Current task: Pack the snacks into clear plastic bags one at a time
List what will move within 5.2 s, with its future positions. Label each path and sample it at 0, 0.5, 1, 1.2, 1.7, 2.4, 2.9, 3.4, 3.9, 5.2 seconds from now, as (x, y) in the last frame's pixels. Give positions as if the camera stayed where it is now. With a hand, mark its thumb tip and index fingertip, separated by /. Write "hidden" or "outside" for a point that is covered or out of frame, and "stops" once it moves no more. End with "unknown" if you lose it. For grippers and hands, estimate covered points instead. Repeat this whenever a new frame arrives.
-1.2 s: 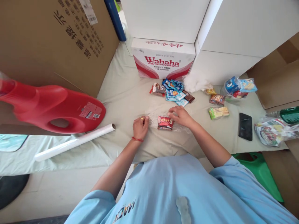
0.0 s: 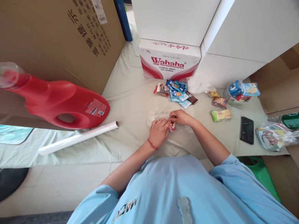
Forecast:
red snack packet: (171, 126) (170, 125) (168, 128) (165, 126) (163, 123) (164, 125) (169, 122) (168, 122) hidden (213, 104)
clear plastic wrap: (170, 123) (170, 121) (168, 123) (168, 124) (171, 124) (171, 123) (171, 122) (175, 126) hidden (214, 104)
left hand: (168, 127)/(171, 123) (169, 126)/(172, 123) (165, 126)/(169, 126) (163, 126)/(167, 124) (155, 113)/(147, 109) (158, 123)/(155, 125) (173, 133)/(173, 124) (168, 134)/(172, 125) (169, 141)/(171, 139) (152, 134)/(151, 133)
right hand: (170, 119)/(170, 121) (170, 109)/(169, 105) (169, 125)/(166, 126) (168, 126)/(162, 124) (164, 130)/(158, 127) (168, 130)/(159, 126) (180, 131)/(175, 130) (183, 127)/(184, 128) (159, 120)/(160, 118) (219, 100)/(215, 99)

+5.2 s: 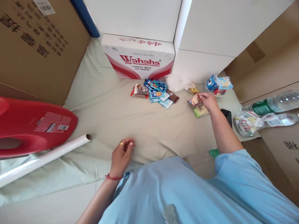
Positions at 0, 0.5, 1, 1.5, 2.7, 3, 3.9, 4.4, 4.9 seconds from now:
red snack packet: (195, 100) (197, 99) (199, 98) stops
clear plastic wrap: (195, 100) (197, 99) (199, 98) stops
clear plastic wrap: hidden hidden (187, 86) (158, 140) (163, 140) (159, 135) (161, 132) (159, 136) (160, 129)
left hand: (133, 142)/(133, 140) (130, 149)/(133, 146) (129, 150)/(132, 147) (151, 136)/(156, 132) (154, 140)/(152, 139) (147, 135)/(146, 140) (134, 135)/(136, 132) (135, 139)/(133, 149) (130, 132)/(138, 133)
right hand: (199, 96)/(196, 95) (196, 97)/(194, 99) (193, 87)/(193, 87) (166, 138)/(166, 137) (175, 135)/(176, 138) (181, 128)/(180, 131) (186, 129)/(186, 127) (179, 121)/(176, 125) (168, 127)/(170, 128)

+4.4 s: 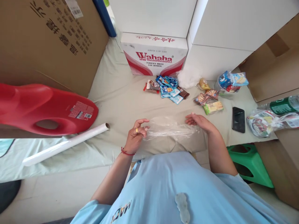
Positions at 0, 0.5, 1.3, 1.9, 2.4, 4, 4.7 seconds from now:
clear plastic wrap: (169, 129) (171, 122) (159, 122) (165, 126) (162, 136) stops
brown chocolate bar: (183, 93) (183, 93) (183, 93) (183, 93) (182, 91) (161, 75) (176, 99)
brown chocolate bar: hidden hidden hidden hidden hidden (160, 77) (174, 98)
left hand: (148, 129)/(146, 139) (144, 122)/(150, 125) (132, 130)/(132, 132) (154, 122)/(154, 113) (151, 123)/(150, 114) stops
right hand: (189, 116)/(186, 120) (179, 120)/(180, 121) (182, 115)/(184, 117) (181, 130)/(180, 119) (184, 96)/(184, 92) (165, 80)/(163, 73) unknown

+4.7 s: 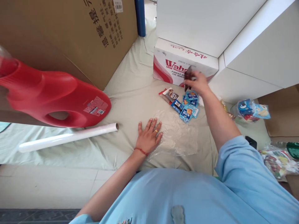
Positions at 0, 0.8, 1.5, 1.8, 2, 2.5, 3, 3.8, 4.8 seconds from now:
clear plastic wrap: (175, 136) (175, 136) (175, 136) (175, 136) (175, 136) (175, 136) (175, 136) (170, 146) (174, 139)
brown chocolate bar: (193, 116) (211, 162) (176, 143) (172, 141) (173, 141) (180, 138) (171, 138) (175, 141) (175, 141)
brown chocolate bar: (191, 114) (208, 156) (187, 133) (174, 139) (175, 139) (181, 136) (171, 137) (175, 140) (175, 140)
left hand: (161, 133)/(162, 123) (166, 140)/(163, 127) (164, 139)/(163, 127) unknown

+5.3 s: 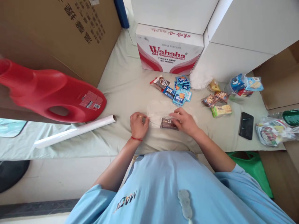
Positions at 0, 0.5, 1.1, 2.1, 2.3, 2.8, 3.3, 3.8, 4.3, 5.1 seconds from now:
clear plastic wrap: (166, 119) (169, 116) (169, 116) (169, 123) (170, 123) (175, 123) (176, 125) (176, 123) (176, 120) (223, 117)
brown chocolate bar: (170, 124) (171, 124) (172, 124) (165, 123) (166, 124) (168, 123) (171, 123) (173, 122) (176, 120) (222, 117)
brown chocolate bar: (170, 123) (171, 123) (172, 123) (165, 122) (166, 123) (168, 123) (171, 123) (173, 122) (176, 120) (222, 117)
left hand: (147, 117)/(146, 117) (163, 126)/(170, 120) (165, 126)/(170, 122) (145, 115)/(144, 111) (158, 120)/(152, 116) (169, 129)/(172, 123) (169, 132)/(173, 124) (162, 143)/(166, 140) (156, 140)/(161, 138) (151, 127)/(154, 125)
right hand: (174, 118)/(170, 115) (168, 122)/(166, 120) (171, 106)/(170, 105) (166, 130)/(161, 128) (167, 133)/(163, 132) (172, 134)/(169, 136) (185, 126)/(185, 126) (157, 125)/(163, 120) (178, 122)/(177, 119) (231, 116)/(228, 115)

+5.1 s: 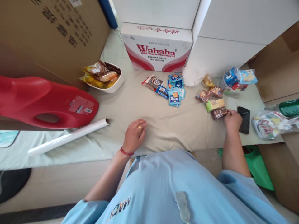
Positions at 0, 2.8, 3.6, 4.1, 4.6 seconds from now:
clear plastic wrap: (219, 113) (220, 113) (161, 121) stops
brown chocolate bar: (219, 113) (220, 113) (161, 121) stops
brown chocolate bar: (219, 113) (220, 113) (161, 121) stops
white plastic bowl: (107, 81) (107, 81) (171, 125) stops
left hand: (145, 128)/(148, 126) (149, 137)/(149, 132) (160, 131)/(156, 122) (166, 130)/(170, 125) (166, 130)/(170, 125)
right hand: (227, 112)/(224, 111) (221, 114)/(226, 115) (164, 120)/(163, 119) (219, 107)/(215, 111) (211, 101)/(214, 102)

